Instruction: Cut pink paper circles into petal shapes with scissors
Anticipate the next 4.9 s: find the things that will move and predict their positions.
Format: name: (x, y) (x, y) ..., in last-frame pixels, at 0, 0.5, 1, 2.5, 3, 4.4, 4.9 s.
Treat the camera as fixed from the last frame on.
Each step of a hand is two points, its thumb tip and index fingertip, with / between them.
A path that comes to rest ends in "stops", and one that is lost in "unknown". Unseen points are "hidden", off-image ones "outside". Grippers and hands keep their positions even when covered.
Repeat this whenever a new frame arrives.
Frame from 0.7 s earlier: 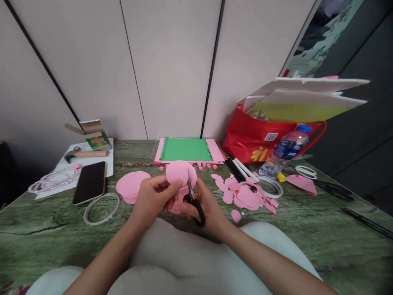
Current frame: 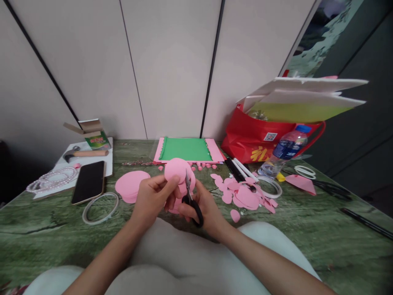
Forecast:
left hand: (179, 179)/(178, 195) (183, 183)/(177, 201) (184, 183)/(176, 201) (175, 177)/(169, 194) (177, 176)/(176, 192) (176, 177)/(172, 195) (174, 175)/(171, 192)
right hand: (174, 210)/(181, 185) (175, 212)/(185, 175) (178, 212)/(185, 175) (177, 210)/(181, 178) (175, 206)/(181, 180) (175, 202)/(183, 180) (176, 201)/(182, 179)

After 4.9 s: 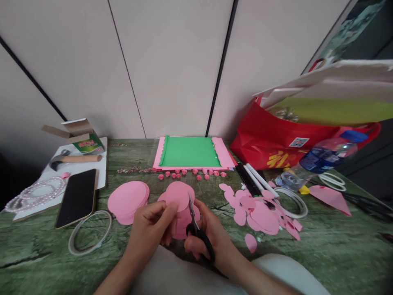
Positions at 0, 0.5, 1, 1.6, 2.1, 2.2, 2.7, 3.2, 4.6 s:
black-handled scissors: (195, 227) (193, 234) (195, 234) (195, 235) (195, 234) (195, 234) (196, 234) (196, 235) (197, 239)
pink paper circle: (179, 197) (184, 201) (183, 201) (183, 201) (180, 201) (180, 201) (181, 202) (179, 204) (185, 207)
left hand: (178, 204)/(174, 228) (185, 210)/(182, 231) (185, 212)/(181, 235) (181, 209)/(179, 230) (180, 212)/(177, 234) (180, 213)/(174, 238) (178, 209)/(178, 229) (175, 208)/(176, 226) (186, 219)/(183, 245)
right hand: (181, 244)/(188, 199) (177, 258)/(184, 205) (182, 256)/(184, 212) (181, 256)/(184, 210) (182, 256)/(186, 205) (181, 257)/(185, 205) (178, 257)/(185, 209) (180, 255)/(186, 206) (183, 266)/(188, 220)

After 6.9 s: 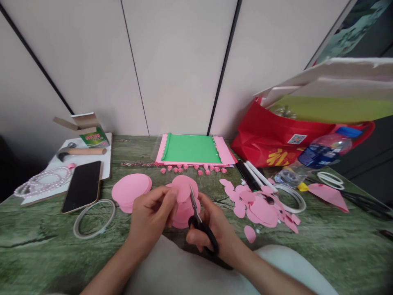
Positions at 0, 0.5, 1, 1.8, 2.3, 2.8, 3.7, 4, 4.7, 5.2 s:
black-handled scissors: (197, 220) (196, 222) (196, 220) (206, 203) (204, 201) (247, 184) (229, 187) (229, 188) (220, 196) (216, 247)
pink paper circle: (184, 190) (182, 190) (185, 193) (170, 205) stops
small pink paper offcut: hidden hidden hidden (159, 176) (180, 193) hidden hidden hidden hidden hidden
pink paper circle: hidden hidden hidden hidden hidden hidden (141, 184) (141, 185) (142, 188) (138, 158)
left hand: (176, 190)/(175, 212) (181, 194)/(177, 217) (185, 199)/(174, 224) (164, 178)/(163, 194) (180, 197)/(174, 212) (148, 183)/(145, 182) (147, 187)/(137, 186) (149, 187)/(137, 188) (138, 181)/(135, 183) (130, 168)/(131, 166)
right hand: (182, 241)/(185, 200) (179, 243)/(183, 200) (181, 241)/(185, 196) (191, 203)/(194, 193) (188, 208)/(194, 194) (236, 177)/(244, 171) (218, 180)/(218, 176) (217, 181)/(218, 177) (207, 192)/(210, 189) (190, 255)/(193, 247)

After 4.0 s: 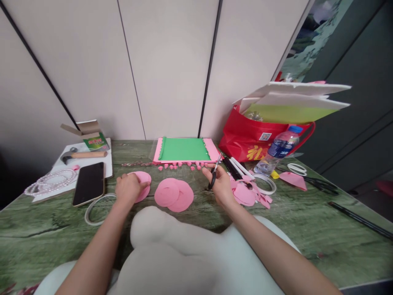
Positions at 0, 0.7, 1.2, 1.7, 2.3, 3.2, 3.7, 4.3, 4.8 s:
black-handled scissors: (214, 174) (207, 179) (201, 201) outside (229, 167) (204, 171) (196, 184) (192, 187) (193, 188)
pink paper circle: (142, 180) (143, 182) (142, 154) (143, 155) (153, 151) (178, 167) (170, 167) (172, 169) (172, 171)
left hand: (149, 181)/(138, 184) (140, 176)/(137, 179) (136, 161)/(136, 161) (139, 161)/(138, 162) (150, 160)/(149, 160) (185, 173)/(185, 176) (180, 171)/(182, 177) (181, 175)/(178, 189) (182, 175)/(177, 185)
right hand: (204, 168)/(206, 167) (197, 177)/(200, 175) (184, 208)/(186, 204) outside (233, 174)/(224, 170) (191, 172)/(195, 167) (184, 191)/(185, 185) (183, 197)/(184, 191) (183, 193)/(186, 189)

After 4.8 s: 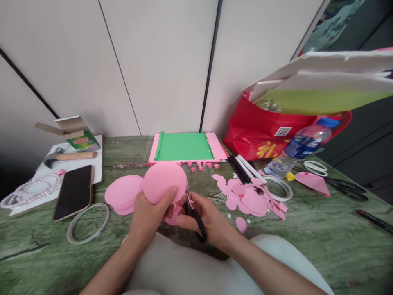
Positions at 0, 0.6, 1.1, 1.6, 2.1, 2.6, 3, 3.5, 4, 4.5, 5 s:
left hand: (178, 189)/(171, 200) (178, 191)/(170, 211) (179, 193)/(170, 214) (181, 196)/(170, 217) (178, 192)/(172, 212) (180, 192)/(177, 211) (182, 196)/(176, 215) (180, 195)/(176, 212) (179, 193)/(174, 214) (182, 196)/(171, 217) (180, 195)/(168, 215)

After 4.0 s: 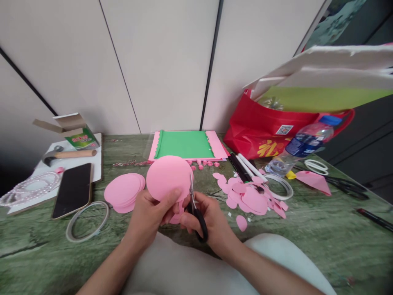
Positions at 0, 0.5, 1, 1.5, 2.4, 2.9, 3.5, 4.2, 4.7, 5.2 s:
right hand: (175, 219)/(184, 210) (178, 222)/(188, 205) (178, 221)/(188, 207) (176, 219)/(185, 210) (179, 224)/(189, 205) (178, 222)/(186, 209) (177, 227)/(187, 201) (179, 225)/(188, 206) (177, 223)/(187, 210) (178, 226)/(190, 198)

